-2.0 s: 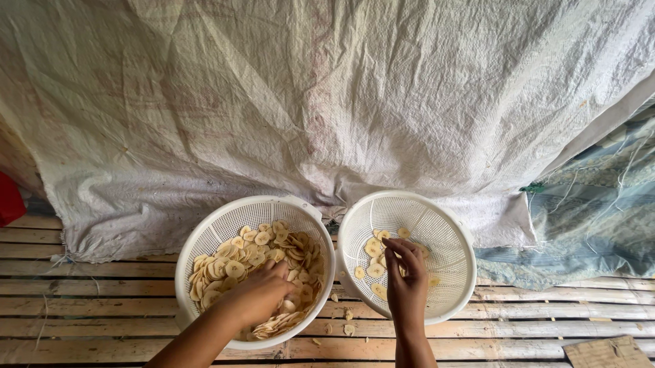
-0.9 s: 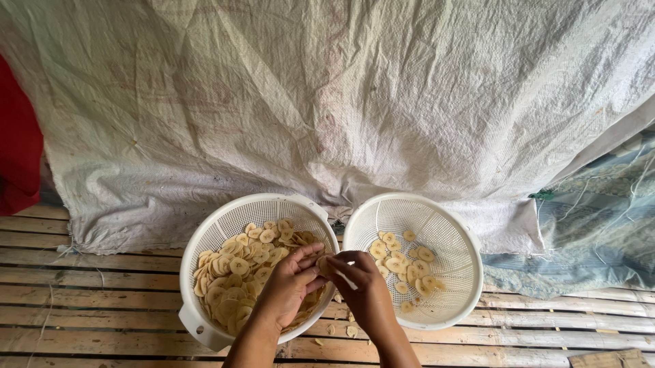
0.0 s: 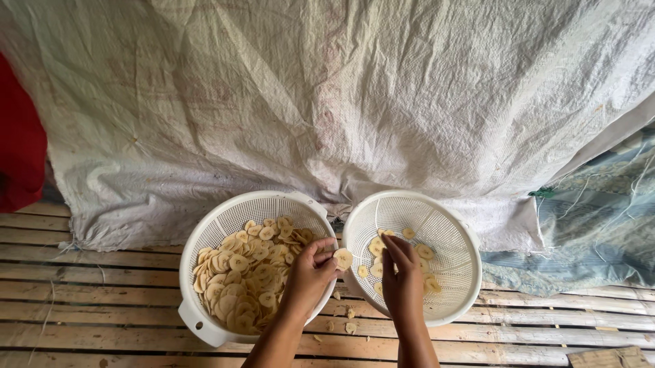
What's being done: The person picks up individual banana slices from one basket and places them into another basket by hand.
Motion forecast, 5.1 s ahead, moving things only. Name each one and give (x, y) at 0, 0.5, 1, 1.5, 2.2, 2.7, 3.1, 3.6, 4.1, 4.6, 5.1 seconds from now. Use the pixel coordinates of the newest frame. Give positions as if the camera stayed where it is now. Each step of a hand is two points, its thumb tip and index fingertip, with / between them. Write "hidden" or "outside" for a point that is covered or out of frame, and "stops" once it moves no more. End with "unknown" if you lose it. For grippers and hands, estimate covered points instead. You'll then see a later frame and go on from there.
handful of banana slices: hidden hidden hidden hidden (287, 299) (278, 267) (301, 268) (308, 275) (315, 272) (315, 271) (311, 266)
left hand: (338, 259)/(335, 242) (342, 262)/(341, 244) (342, 255)/(345, 245) (330, 243)/(338, 230) (282, 312)/(287, 300) (274, 256)/(283, 246) (290, 254)/(295, 247) (301, 257)/(307, 250) (308, 271)/(312, 247) (303, 261)/(309, 245) (306, 277)/(311, 244)
right hand: (383, 253)/(382, 237) (357, 263)/(350, 252) (374, 254)/(368, 249) (354, 268)/(353, 259) (360, 258)/(357, 254) (295, 282)/(285, 259) (344, 251)/(334, 247) (322, 265)/(314, 254) (337, 257)/(337, 238) (374, 250)/(375, 237) (315, 284)/(310, 264)

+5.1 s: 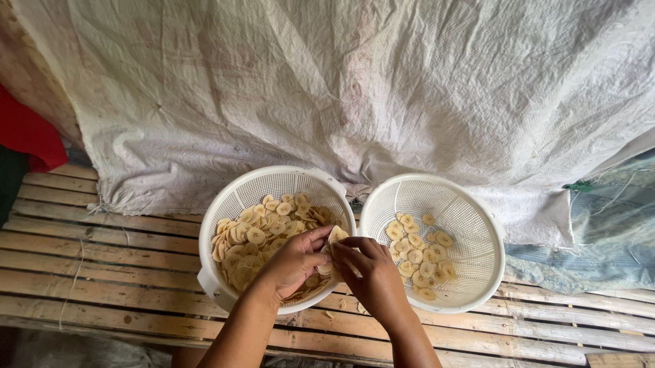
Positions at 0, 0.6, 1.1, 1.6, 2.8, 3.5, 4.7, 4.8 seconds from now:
handful of banana slices: (334, 248) (383, 251) (397, 247) (373, 233) (350, 236) stops
left hand: (328, 258)/(335, 227) (379, 242)/(384, 233) (384, 242)/(396, 227) (361, 231)/(374, 214) (342, 241)/(345, 219) (340, 241)/(342, 218) (333, 235)/(339, 215) (332, 233)/(339, 215)
right hand: (338, 266)/(335, 245) (426, 233)/(427, 218) (427, 237)/(426, 228) (362, 254)/(370, 233) (372, 241)/(373, 236) (360, 259)/(365, 234) (428, 238)/(429, 227) (397, 242)/(401, 228)

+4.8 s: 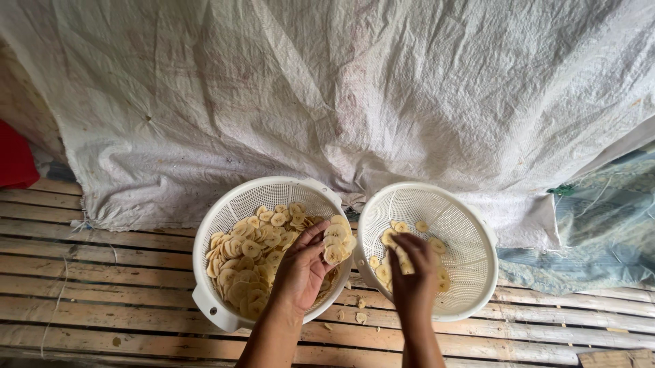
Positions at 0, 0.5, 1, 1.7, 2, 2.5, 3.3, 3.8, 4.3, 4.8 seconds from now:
handful of banana slices: (338, 240) (335, 240) (341, 237) (344, 242) (345, 241) (344, 252) (336, 254) (331, 252) stops
banana slice: hidden hidden hidden hidden (349, 235) (370, 232) hidden hidden hidden hidden
banana slice: hidden hidden hidden hidden hidden hidden hidden hidden (342, 240) (356, 243)
left hand: (322, 241)/(328, 222) (320, 241)/(326, 223) (335, 259)/(341, 227) (343, 258)/(342, 227) (345, 262)/(342, 225) (334, 252)/(340, 233) (331, 249)/(333, 236) (325, 245)/(332, 234) (328, 242)/(334, 235) (334, 246)/(339, 239)
right hand: (386, 246)/(390, 232) (372, 252)/(374, 245) (340, 255)/(341, 241) (350, 262)/(346, 241) (346, 260)/(347, 241) (378, 236)/(376, 228) (387, 240)/(390, 225) (346, 256)/(343, 245) (350, 254)/(350, 245) (373, 244)/(368, 239)

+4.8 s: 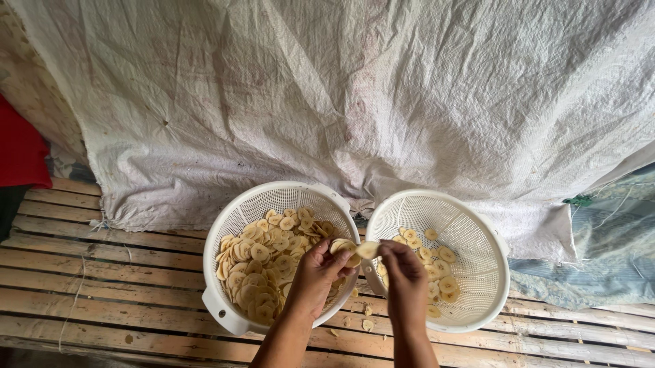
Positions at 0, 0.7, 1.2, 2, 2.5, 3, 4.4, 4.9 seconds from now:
handful of banana slices: (344, 252) (335, 252) (343, 255) (348, 266) (345, 264) (345, 262) hidden hidden
handful of banana slices: hidden hidden hidden hidden hidden hidden (308, 247) (328, 267)
left hand: (346, 252)/(351, 245) (350, 257)/(347, 246) (334, 249)/(346, 242) (342, 254)/(349, 249) (345, 254)/(352, 248) (340, 253)/(338, 223) (307, 230)/(315, 227) (328, 257)/(336, 247)
right hand: (386, 252)/(381, 246) (356, 265)/(354, 255) (418, 249)/(415, 244) (356, 272)/(358, 264) (361, 262)/(363, 242) (360, 265)/(359, 252) (379, 258)/(373, 245) (353, 248)/(348, 244)

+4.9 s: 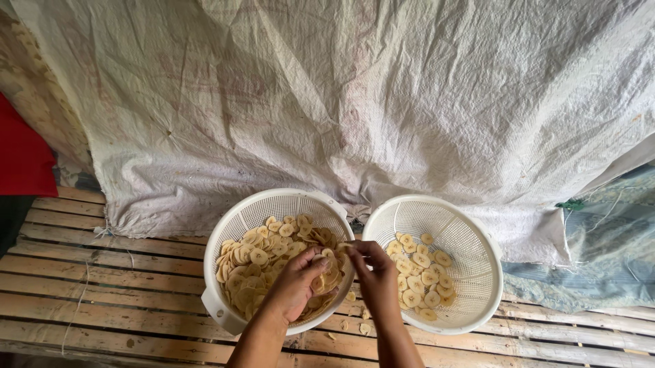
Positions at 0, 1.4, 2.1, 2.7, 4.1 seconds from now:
handful of banana slices: (326, 269) (331, 261) (327, 261) (327, 258) (340, 274)
left hand: (326, 258)/(334, 249) (328, 277)/(331, 243) (319, 273)/(322, 241) (319, 274)/(323, 237) (337, 274)/(345, 257)
right hand: (350, 250)/(345, 246) (341, 274)/(344, 259) (366, 270)/(369, 249) (394, 259)/(398, 254) (410, 246)/(413, 242)

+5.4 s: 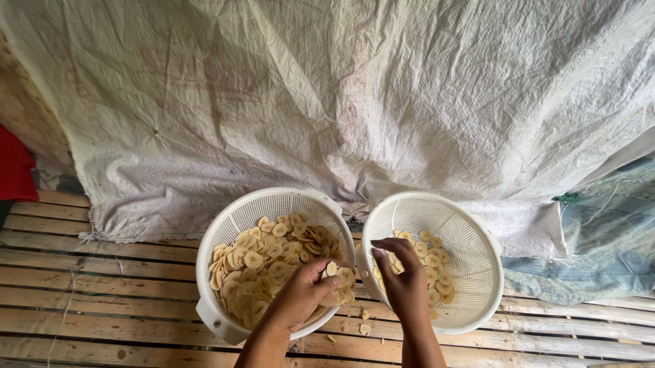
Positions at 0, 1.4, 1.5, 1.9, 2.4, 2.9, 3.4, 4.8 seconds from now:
handful of banana slices: (338, 283) (332, 274) (333, 276) (326, 271) (324, 264) (325, 264) (322, 259) (332, 262)
left hand: (339, 279)/(347, 265) (332, 266)/(339, 264) (331, 265)/(339, 264) (318, 255)/(329, 257) (319, 258)/(328, 250) (323, 262)/(329, 249) (319, 261)/(326, 247) (333, 281)/(336, 248)
right hand: (371, 254)/(371, 245) (349, 268)/(352, 254) (349, 263)/(348, 259) (391, 254)/(394, 245) (328, 288)/(331, 269) (340, 275)/(339, 266) (344, 280)/(345, 262) (349, 273)/(347, 262)

